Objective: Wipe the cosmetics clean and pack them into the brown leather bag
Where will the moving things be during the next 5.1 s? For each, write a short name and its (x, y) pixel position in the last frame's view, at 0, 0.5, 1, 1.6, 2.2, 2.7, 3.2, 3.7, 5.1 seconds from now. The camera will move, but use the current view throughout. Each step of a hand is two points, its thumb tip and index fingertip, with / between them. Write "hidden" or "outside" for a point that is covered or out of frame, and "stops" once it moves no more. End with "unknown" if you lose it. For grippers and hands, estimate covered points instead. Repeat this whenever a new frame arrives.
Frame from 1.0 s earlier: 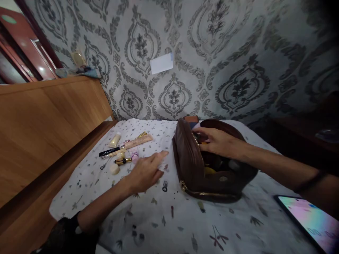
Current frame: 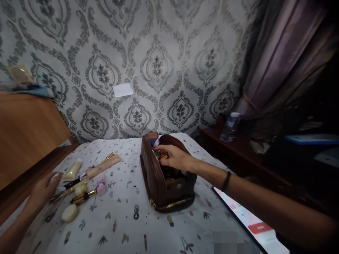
white cleaning wipe: hidden hidden hidden hidden hidden hidden (116, 214) (114, 222) hidden
black cosmetic tube with silver cap: (72, 183) (72, 183) (72, 183) (72, 183) (82, 182) (93, 180) (126, 216) (123, 224) (122, 229)
right hand: (158, 162)/(151, 154) (158, 158)/(151, 153) (156, 158)/(151, 153) (157, 157)/(152, 151) (162, 156)/(153, 150) (160, 155)/(153, 151) unknown

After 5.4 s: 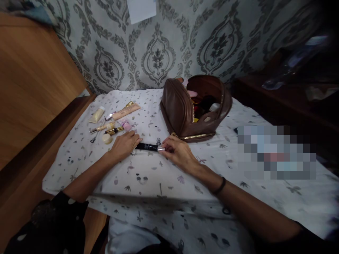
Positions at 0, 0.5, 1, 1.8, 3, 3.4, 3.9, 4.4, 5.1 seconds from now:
white cleaning wipe: hidden (136, 141) (159, 145) (126, 150) (130, 151) (123, 145) (133, 160) (144, 148) (183, 130)
black cosmetic tube with silver cap: (147, 147) (148, 147) (148, 148) (146, 149) (146, 150) (145, 156) (150, 153) (129, 133) (259, 108)
left hand: (140, 139)/(136, 141) (136, 128)/(136, 136) (158, 150)/(153, 147) (125, 152)/(121, 151) (133, 156)/(126, 153) (128, 142)/(123, 147) (141, 154)/(135, 155) (139, 136)/(146, 138) (194, 128)/(173, 138)
right hand: (161, 151)/(162, 151) (160, 151)/(162, 149) (160, 154)/(166, 148) (161, 150)/(163, 146) (161, 153)/(165, 149) (161, 155)/(162, 149) (162, 155)/(162, 149) (154, 143)/(159, 142) outside/(296, 93)

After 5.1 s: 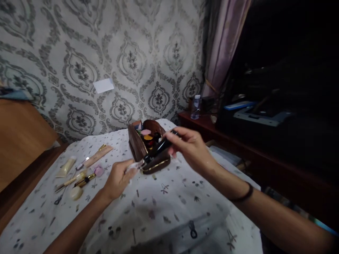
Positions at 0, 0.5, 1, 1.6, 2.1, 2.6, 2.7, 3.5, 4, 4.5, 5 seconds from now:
white cleaning wipe: (133, 167) (141, 141) hidden hidden hidden hidden hidden hidden (142, 147) (104, 162) (63, 178)
black cosmetic tube with silver cap: (159, 148) (156, 117) (144, 122) (142, 123) (148, 111) (137, 125) (138, 126) hidden hidden hidden hidden
left hand: (138, 164)/(129, 175) (142, 139)/(145, 138) (152, 152)/(147, 149) (147, 156)/(146, 154) (147, 156)/(145, 154) (147, 155)/(146, 153) (147, 155)/(146, 153) (148, 155)/(149, 151) (147, 152)/(151, 137) (109, 171)/(107, 167) (65, 176)/(68, 175)
right hand: (165, 133)/(167, 140) (154, 110)/(156, 114) (141, 122)/(143, 122) (138, 123)/(140, 124) (144, 103)/(146, 107) (137, 126)/(138, 126) (137, 128)/(138, 128) (144, 125)/(140, 126) (145, 121)/(140, 121) (148, 135)/(143, 136) (118, 186)/(114, 189)

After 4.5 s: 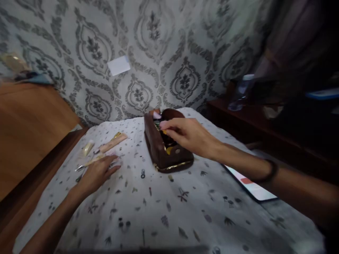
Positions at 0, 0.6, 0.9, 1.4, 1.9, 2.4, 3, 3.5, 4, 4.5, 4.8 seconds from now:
white cleaning wipe: (116, 154) (81, 162) (89, 169) (106, 186) (113, 187) (113, 175) (113, 158) (111, 164) (120, 163) (118, 168) (122, 168)
slim beige tube with metallic cap: (89, 163) (89, 163) (88, 163) (119, 186) (121, 189) (118, 188) (116, 172) (116, 179) (126, 169) (125, 173) (132, 179)
left hand: (120, 165)/(119, 158) (82, 160)/(85, 159) (86, 165)/(88, 162) (109, 186)/(116, 182) (113, 193)/(117, 180) (113, 179)/(108, 188) (100, 151)/(114, 150) (106, 154)/(113, 160) (119, 160)/(121, 160) (125, 169)/(125, 164) (125, 170)/(128, 164)
right hand: (168, 130)/(160, 131) (128, 184)/(124, 186) (120, 178)/(120, 177) (115, 183)/(118, 179) (122, 193)/(121, 190) (122, 191)/(121, 189) (119, 182)/(121, 178) (114, 192)/(121, 188) (122, 179)/(129, 179) (121, 184)/(126, 181) (123, 183)/(131, 183)

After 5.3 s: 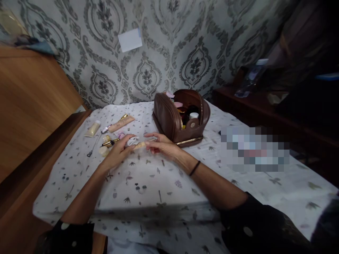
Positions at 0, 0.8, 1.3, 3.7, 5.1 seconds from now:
white cleaning wipe: (132, 141) (126, 153) hidden (135, 146) (175, 106)
slim beige tube with metallic cap: (140, 145) (135, 152) (132, 152) (133, 129) (176, 87)
left hand: (135, 145)/(137, 137) (128, 154)/(130, 151) (127, 151)/(129, 143) (141, 139)/(139, 142) (181, 104)/(180, 102)
right hand: (143, 145)/(145, 139) (145, 153)/(147, 152) (143, 150)/(144, 149) (140, 150)/(142, 148) (179, 79)/(176, 81)

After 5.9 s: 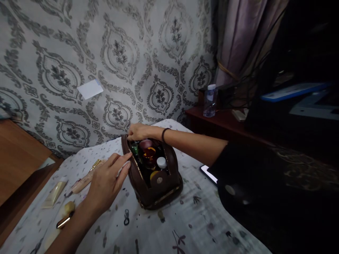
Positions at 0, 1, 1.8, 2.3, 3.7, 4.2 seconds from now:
white cleaning wipe: hidden (123, 167) (101, 219) (54, 201) (86, 237) hidden
small lip gloss with silver cap: (67, 193) (67, 193) (67, 193) hidden (105, 225) (112, 220)
left hand: (128, 164)/(133, 155) (129, 163)/(133, 154) (100, 226)/(104, 211) (55, 202)/(63, 191) (83, 240)/(90, 215) (95, 245)/(109, 235)

